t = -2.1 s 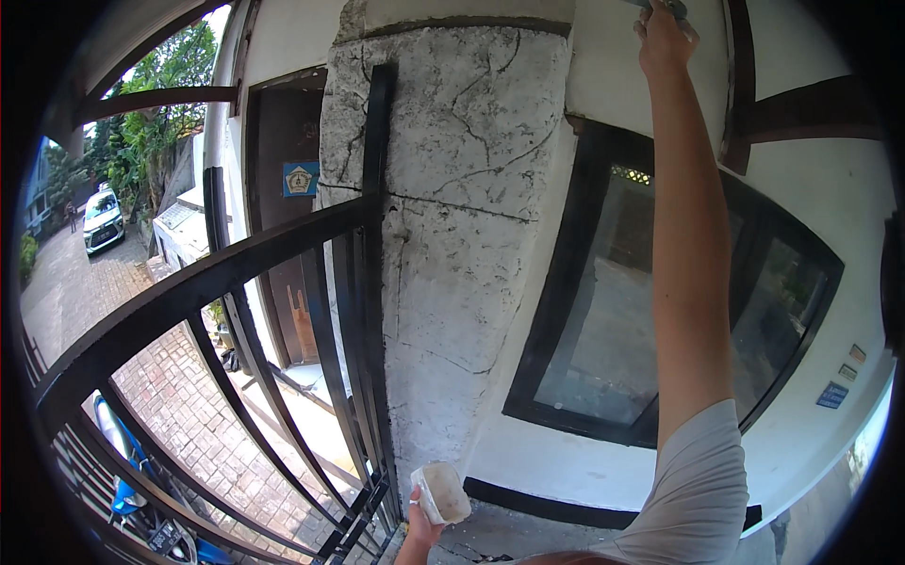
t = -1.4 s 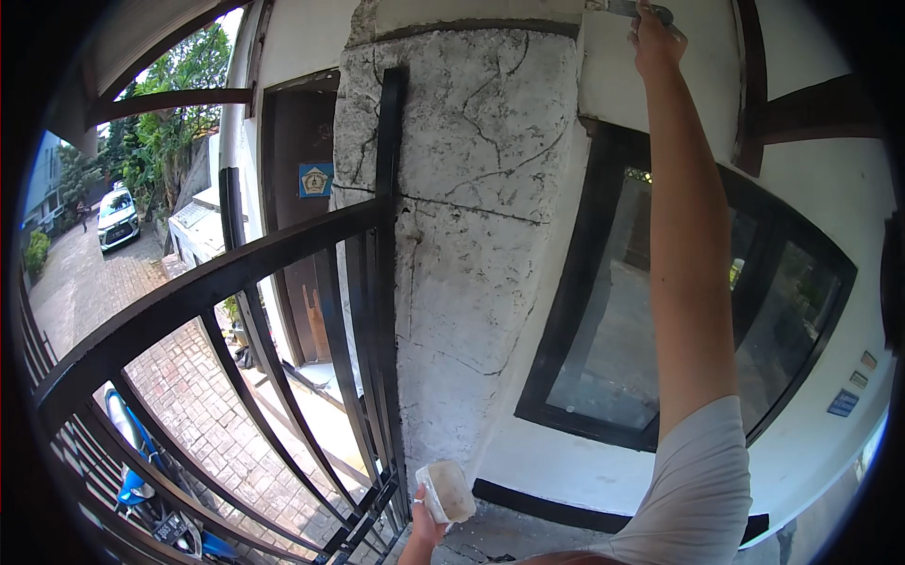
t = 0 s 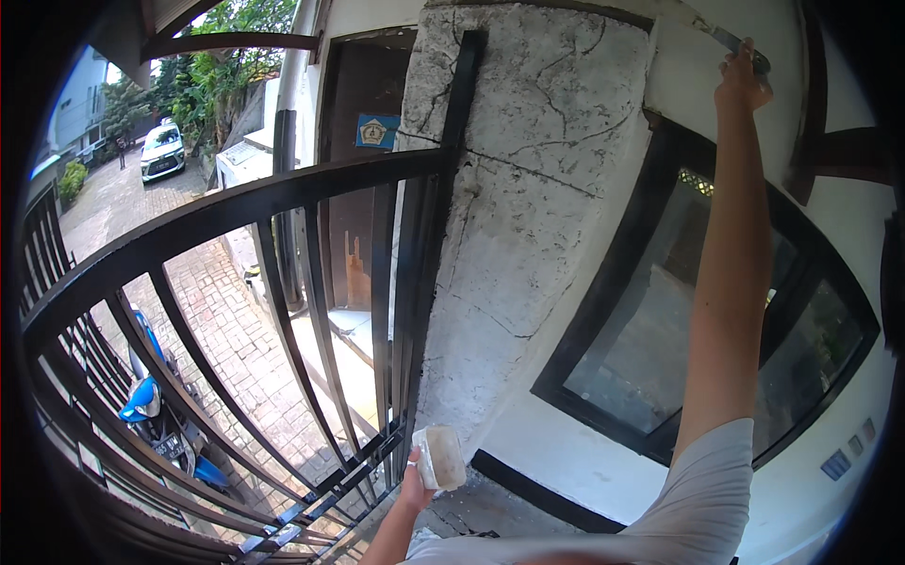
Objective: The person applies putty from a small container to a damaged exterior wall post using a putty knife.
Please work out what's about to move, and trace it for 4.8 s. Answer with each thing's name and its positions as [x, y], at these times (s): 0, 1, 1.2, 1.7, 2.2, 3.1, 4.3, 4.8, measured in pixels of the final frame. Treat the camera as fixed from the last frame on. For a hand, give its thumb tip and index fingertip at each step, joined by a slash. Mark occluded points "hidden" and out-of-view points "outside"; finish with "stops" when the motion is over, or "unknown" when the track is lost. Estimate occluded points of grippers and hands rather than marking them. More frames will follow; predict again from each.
small plastic putty container: [440, 458] [427, 467] [425, 470] [435, 486] [431, 490] [401, 487] [408, 482] [394, 489]
putty knife with grey-blue handle: [725, 40] [495, 469] [491, 466] [491, 482] [503, 477] [458, 499] [476, 519] [469, 526]
left hand: [415, 448]/[438, 445] [398, 464]/[425, 453] [398, 469]/[424, 455] [407, 487]/[432, 472] [403, 493]/[426, 477] [371, 488]/[398, 471] [370, 481]/[398, 458] [355, 498]/[380, 468]
right hand: [744, 50]/[739, 50] [504, 474]/[513, 464] [494, 470]/[507, 464] [503, 478]/[506, 478] [511, 470]/[512, 469] [467, 496]/[470, 494] [492, 531]/[492, 523] [487, 537]/[484, 528]

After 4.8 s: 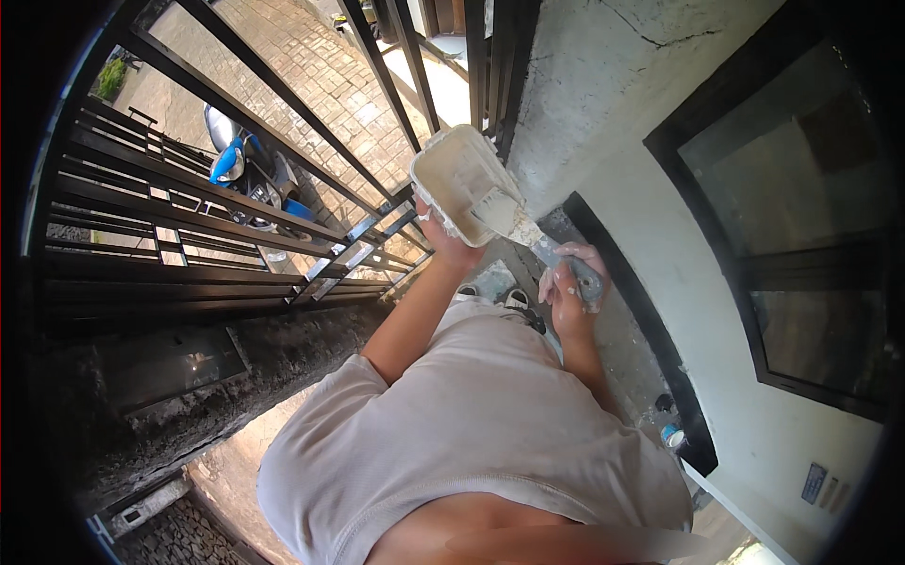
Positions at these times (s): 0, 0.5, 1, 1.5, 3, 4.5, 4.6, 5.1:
small plastic putty container: [465, 184] [446, 191] [437, 184] [428, 173] [444, 168] [472, 182] [474, 181] [478, 191]
putty knife with grey-blue handle: [539, 243] [533, 241] [526, 219] [509, 211] [526, 205] [518, 204] [520, 205] [532, 205]
left hand: [416, 189]/[455, 158] [399, 213]/[433, 164] [388, 206]/[423, 155] [374, 192]/[408, 148] [394, 183]/[423, 147] [430, 173]/[464, 165] [430, 169]/[464, 161] [442, 174]/[479, 171]
right hand: [554, 264]/[555, 252] [543, 251]/[547, 243] [539, 213]/[541, 212] [521, 212]/[523, 209] [550, 209]/[546, 205] [536, 201]/[530, 196] [538, 203]/[532, 196] [563, 203]/[552, 197]

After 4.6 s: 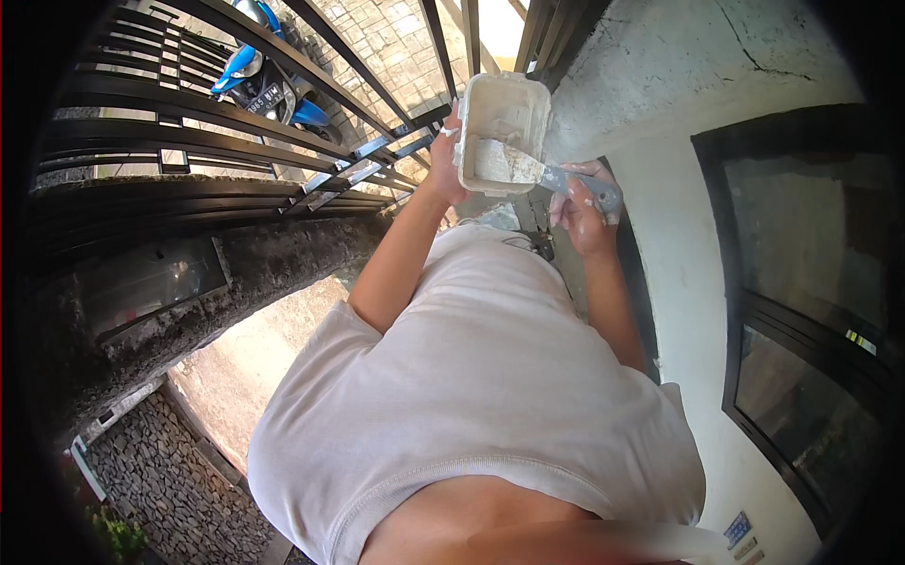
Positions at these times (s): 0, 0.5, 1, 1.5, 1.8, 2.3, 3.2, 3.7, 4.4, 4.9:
small plastic putty container: [503, 133] [505, 143] [494, 132] [489, 134] [491, 137] [471, 135] [455, 136] [452, 136] [460, 143] [430, 162]
putty knife with grey-blue handle: [549, 177] [561, 178] [551, 190] [548, 189] [537, 192] [526, 203] [542, 205] [578, 191] [540, 206] [519, 212]
left hand: [456, 108]/[497, 107] [468, 115]/[511, 121] [451, 110]/[508, 108] [448, 117]/[506, 115] [451, 122]/[505, 117] [424, 130]/[478, 111] [401, 148]/[448, 113] [397, 142]/[442, 109] [419, 165]/[447, 118] [386, 165]/[432, 119]
right hand: [569, 181]/[564, 170] [596, 187]/[585, 176] [560, 221]/[565, 195] [553, 223]/[563, 199] [543, 220]/[550, 194] [537, 248]/[535, 217] [592, 204]/[566, 213] [608, 219]/[605, 203] [571, 211]/[566, 207] [560, 209]/[553, 216]

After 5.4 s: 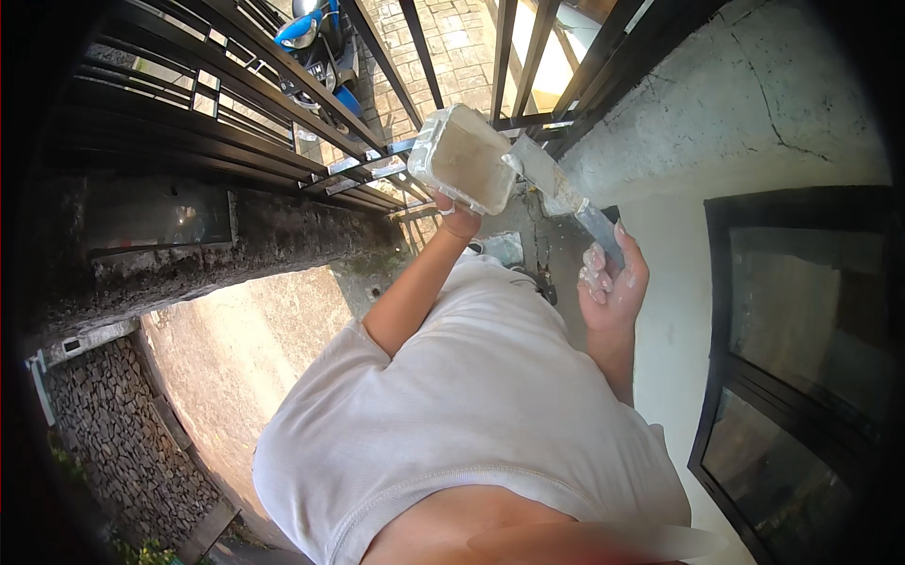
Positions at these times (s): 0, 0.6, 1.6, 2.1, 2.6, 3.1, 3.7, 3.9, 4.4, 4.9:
small plastic putty container: [464, 158] [447, 169] [436, 161] [393, 150] [290, 213] [306, 227] [327, 257] [329, 268] [290, 279] [250, 305]
putty knife with grey-blue handle: [574, 202] [531, 198] [506, 162] [465, 153] [334, 181] [350, 204] [368, 222] [363, 235] [316, 237] [270, 269]
left hand: [427, 164]/[454, 141] [417, 182]/[450, 154] [400, 169]/[433, 145] [353, 166]/[386, 136] [273, 243]/[280, 205] [290, 258]/[294, 218] [311, 292]/[314, 253] [316, 301]/[313, 263] [284, 314]/[282, 279] [247, 339]/[244, 294]
right hand: [621, 228]/[605, 233] [586, 205]/[572, 212] [545, 171]/[525, 168] [512, 154]/[492, 161] [374, 164]/[370, 162] [386, 182]/[377, 187] [404, 195]/[390, 202] [399, 207]/[387, 218] [347, 209]/[341, 220] [289, 235]/[283, 247]

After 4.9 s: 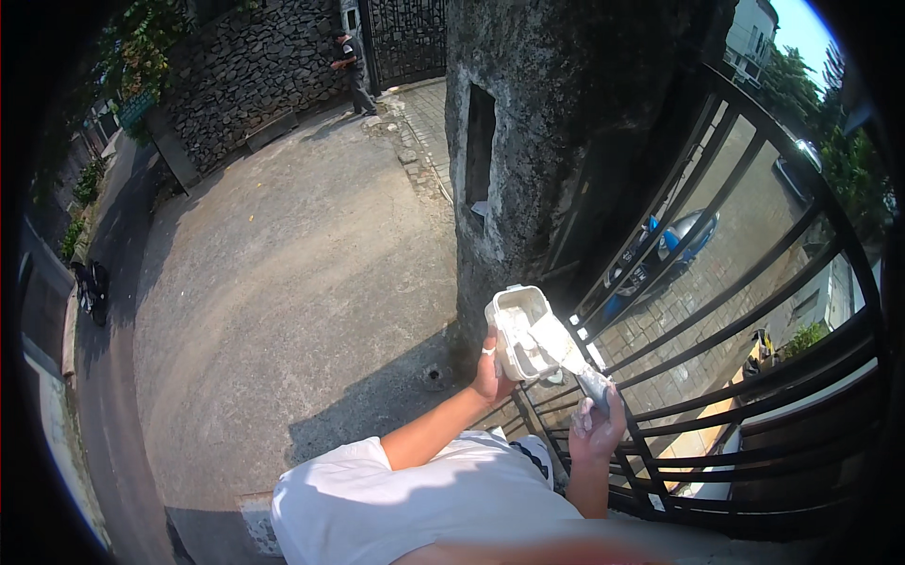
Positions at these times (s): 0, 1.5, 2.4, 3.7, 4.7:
small plastic putty container: [522, 332] [467, 308] [457, 311] [470, 301] [480, 307]
left hand: [489, 332]/[524, 318] [419, 324]/[459, 289] [410, 325]/[450, 292] [428, 307]/[468, 284] [435, 311]/[480, 289]

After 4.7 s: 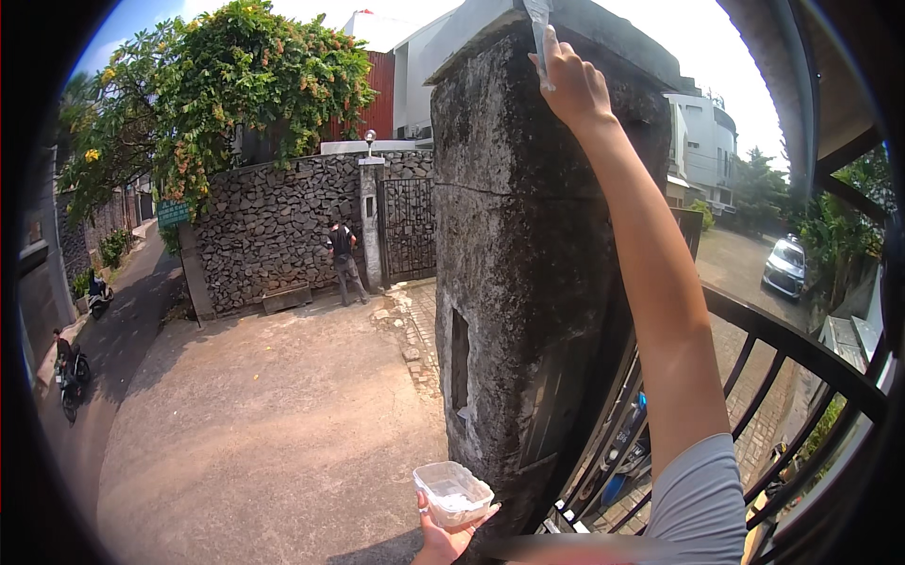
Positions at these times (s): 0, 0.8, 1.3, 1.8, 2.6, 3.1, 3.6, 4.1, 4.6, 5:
small plastic putty container: [452, 493] [446, 501] [456, 501] [426, 493] [426, 484] [443, 486] [439, 493] [445, 496] stops
putty knife with grey-blue handle: [542, 31] [533, 37] [572, 43] hidden hidden [504, 22] [529, 38] [558, 55] [535, 46] [612, 222]
left hand: [412, 493]/[455, 479] [408, 502]/[449, 486] [415, 501]/[455, 485] [391, 498]/[428, 477] [390, 486]/[428, 470] [404, 486]/[445, 474] [400, 493]/[438, 482] [407, 494]/[445, 485] stops
right hand: [536, 59]/[551, 31] [522, 65]/[544, 34] [576, 63]/[585, 52] outside outside [500, 46]/[508, 15] [511, 65]/[518, 40] [546, 86]/[557, 63] [536, 86]/[527, 58] [620, 249]/[631, 239]

